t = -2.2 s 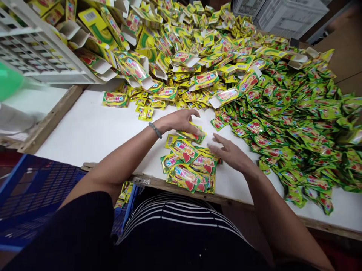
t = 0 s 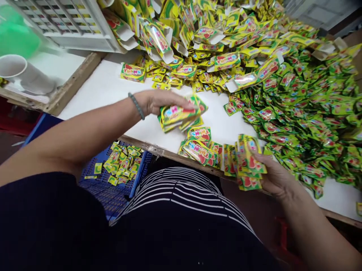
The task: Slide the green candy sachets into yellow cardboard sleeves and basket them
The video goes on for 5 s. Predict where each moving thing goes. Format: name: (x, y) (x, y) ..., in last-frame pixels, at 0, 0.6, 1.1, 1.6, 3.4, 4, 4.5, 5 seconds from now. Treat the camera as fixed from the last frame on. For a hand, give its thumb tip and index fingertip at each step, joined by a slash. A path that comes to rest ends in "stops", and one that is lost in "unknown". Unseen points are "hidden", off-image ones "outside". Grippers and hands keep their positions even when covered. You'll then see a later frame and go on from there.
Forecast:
stack of filled yellow candy boxes: (181, 114) (167, 125) (105, 115) hidden hidden hidden hidden hidden
bunch of filled yellow candy boxes: (247, 162) (201, 131) (129, 138) hidden hidden hidden hidden hidden
small stack of filled yellow candy boxes: (199, 148) (199, 148) (199, 148) (199, 148) (122, 120) hidden hidden hidden
yellow cardboard sleeve: hidden hidden hidden hidden hidden hidden (199, 109) (195, 101)
green candy sachet: hidden hidden hidden hidden hidden hidden (227, 100) (210, 110)
left hand: (194, 113)/(194, 117) (176, 115)/(183, 117) (102, 109)/(120, 108) unknown
right hand: (248, 150)/(236, 152) (202, 125)/(194, 118) (130, 129)/(117, 137) (103, 152)/(111, 133) (169, 98)/(164, 80) (219, 88)/(220, 82) (222, 106)/(223, 102) (222, 84)/(216, 83)

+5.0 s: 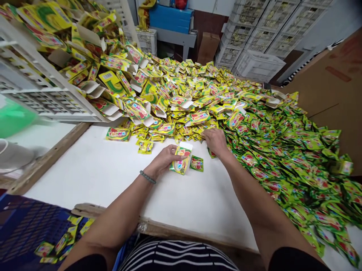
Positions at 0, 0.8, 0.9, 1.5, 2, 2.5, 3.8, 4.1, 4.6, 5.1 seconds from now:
yellow cardboard sleeve: (182, 160) (184, 164) (185, 165) (185, 173) (177, 163) (185, 170) (194, 167) stops
green candy sachet: (197, 163) (197, 163) (197, 163) (199, 165) (201, 166) (202, 157) hidden hidden hidden hidden
yellow candy sachet: hidden (207, 153) (207, 154) (198, 165) (189, 152) hidden hidden hidden hidden hidden
left hand: (190, 157)/(180, 149) (192, 157)/(188, 154) (194, 160)/(190, 157) (198, 170)/(193, 164) (188, 155)/(180, 151) (198, 166)/(191, 160) (205, 163)/(197, 155) (204, 158)/(194, 148) (202, 157)/(199, 150) (200, 155)/(193, 149)
right hand: (206, 135)/(201, 133) (214, 149)/(213, 148) (212, 151)/(212, 149) (202, 159)/(199, 160) (198, 161)/(208, 163) (206, 155)/(211, 152) (202, 159)/(201, 156) (200, 159)/(203, 154) (202, 160)/(204, 160) (204, 159)/(201, 153)

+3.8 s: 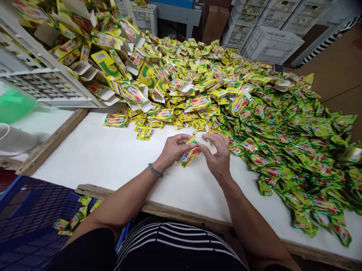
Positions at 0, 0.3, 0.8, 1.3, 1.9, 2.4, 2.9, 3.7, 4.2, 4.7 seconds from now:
yellow cardboard sleeve: (190, 154) (189, 152) (189, 152) (190, 151) (193, 153) (189, 150) (187, 150) (188, 184) stops
yellow cardboard sleeve: (163, 114) (163, 114) (163, 114) (163, 114) (163, 114) (163, 114) (163, 114) (166, 119) (193, 139) (189, 149)
yellow candy sachet: hidden hidden hidden hidden hidden hidden hidden (215, 139) (216, 141) (212, 146)
left hand: (200, 148)/(193, 141) (199, 143)/(190, 134) (197, 142)/(195, 136) (195, 139)/(189, 135) (199, 146)/(197, 138) (194, 139)/(191, 135) (191, 136)/(187, 131) (168, 122)/(169, 115) (188, 141)/(196, 135) (193, 159)/(184, 140)
right hand: (198, 145)/(197, 142) (196, 145)/(199, 139) (198, 145)/(201, 146) (200, 145)/(197, 138) (203, 145)/(205, 143) (201, 146)/(198, 140) (193, 149)/(193, 141) (209, 136)/(211, 136) (207, 144)/(209, 143) (208, 144)/(213, 138)

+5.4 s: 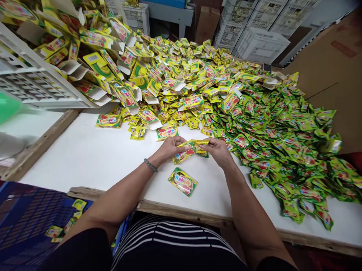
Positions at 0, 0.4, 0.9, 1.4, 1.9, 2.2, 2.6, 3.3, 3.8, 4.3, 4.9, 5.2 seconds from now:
yellow cardboard sleeve: (184, 153) (185, 152) (179, 148) (179, 147) (180, 147) (181, 147) (185, 152) (184, 155) (184, 155) (186, 149) (193, 150) (191, 149)
yellow candy sachet: (200, 144) (195, 143) (188, 138) (187, 137) (188, 136) (190, 137) hidden hidden hidden hidden hidden hidden
green candy sachet: (203, 152) (203, 152) (204, 147) (205, 148) (208, 143) (207, 144) (198, 142) (196, 142) (193, 144) hidden hidden hidden
left hand: (194, 151)/(188, 147) (194, 150)/(189, 144) (189, 146)/(183, 137) (189, 145)/(181, 136) (188, 144)/(182, 136) (188, 145)/(183, 137) (194, 151)/(191, 143) (197, 153)/(194, 145) (197, 153)/(195, 145) (196, 141)/(184, 130) (196, 153)/(196, 133) (196, 147)/(191, 132)
right hand: (198, 145)/(199, 144) (204, 140)/(204, 139) (201, 146)/(205, 144) (202, 145)/(204, 143) (204, 143)/(207, 140) (203, 145)/(203, 140) (200, 140)/(206, 136) (196, 143)/(202, 140) (198, 145)/(198, 144) (198, 142)/(205, 131) (201, 141)/(200, 143) (201, 141)/(201, 143)

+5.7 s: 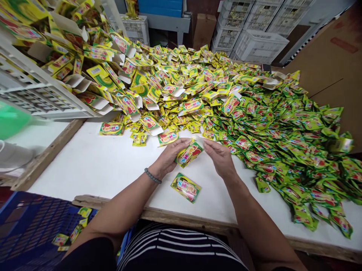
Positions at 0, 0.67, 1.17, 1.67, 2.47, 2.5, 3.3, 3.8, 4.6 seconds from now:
yellow cardboard sleeve: (189, 153) (193, 158) (189, 153) (188, 168) (186, 189) stops
yellow cardboard sleeve: (168, 137) (168, 137) (168, 137) (168, 137) (175, 142) (175, 143) (181, 151) (186, 144) (185, 154)
green candy sachet: hidden hidden hidden hidden (206, 146) (205, 147) (199, 155) (203, 151) (203, 143)
left hand: (194, 143)/(193, 142) (201, 153)/(200, 147) (196, 146)/(193, 136) (201, 166)/(196, 156) (180, 141)/(176, 127) (180, 140)/(175, 125) (173, 158)/(178, 137) (179, 152)/(187, 141) (194, 147)/(191, 147)
right hand: (201, 147)/(198, 140) (203, 148)/(202, 147) (197, 151)/(196, 143) (213, 138)/(204, 135) (206, 142)/(205, 141) (204, 143)/(204, 142) (198, 151)/(202, 148) (199, 150)/(205, 149) (201, 141)/(208, 134)

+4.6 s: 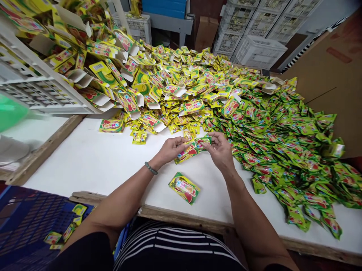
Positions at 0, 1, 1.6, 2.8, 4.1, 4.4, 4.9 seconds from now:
yellow cardboard sleeve: (186, 153) (174, 150) (179, 156) (186, 147) (188, 154) (185, 154) (185, 176)
green candy sachet: (203, 143) (185, 139) hidden hidden hidden hidden hidden
yellow candy sachet: hidden (202, 143) (194, 148) hidden hidden hidden hidden
left hand: (194, 147)/(191, 147) (181, 142)/(176, 140) (190, 152)/(186, 147) (189, 138)/(185, 130) (196, 149)/(193, 139) (191, 144)/(188, 136) (197, 163)/(195, 153)
right hand: (201, 141)/(207, 135) (199, 141)/(203, 139) (196, 145)/(197, 142) (195, 143)/(197, 137) (198, 146)/(196, 145) (194, 149)/(191, 143) (213, 137)/(206, 138)

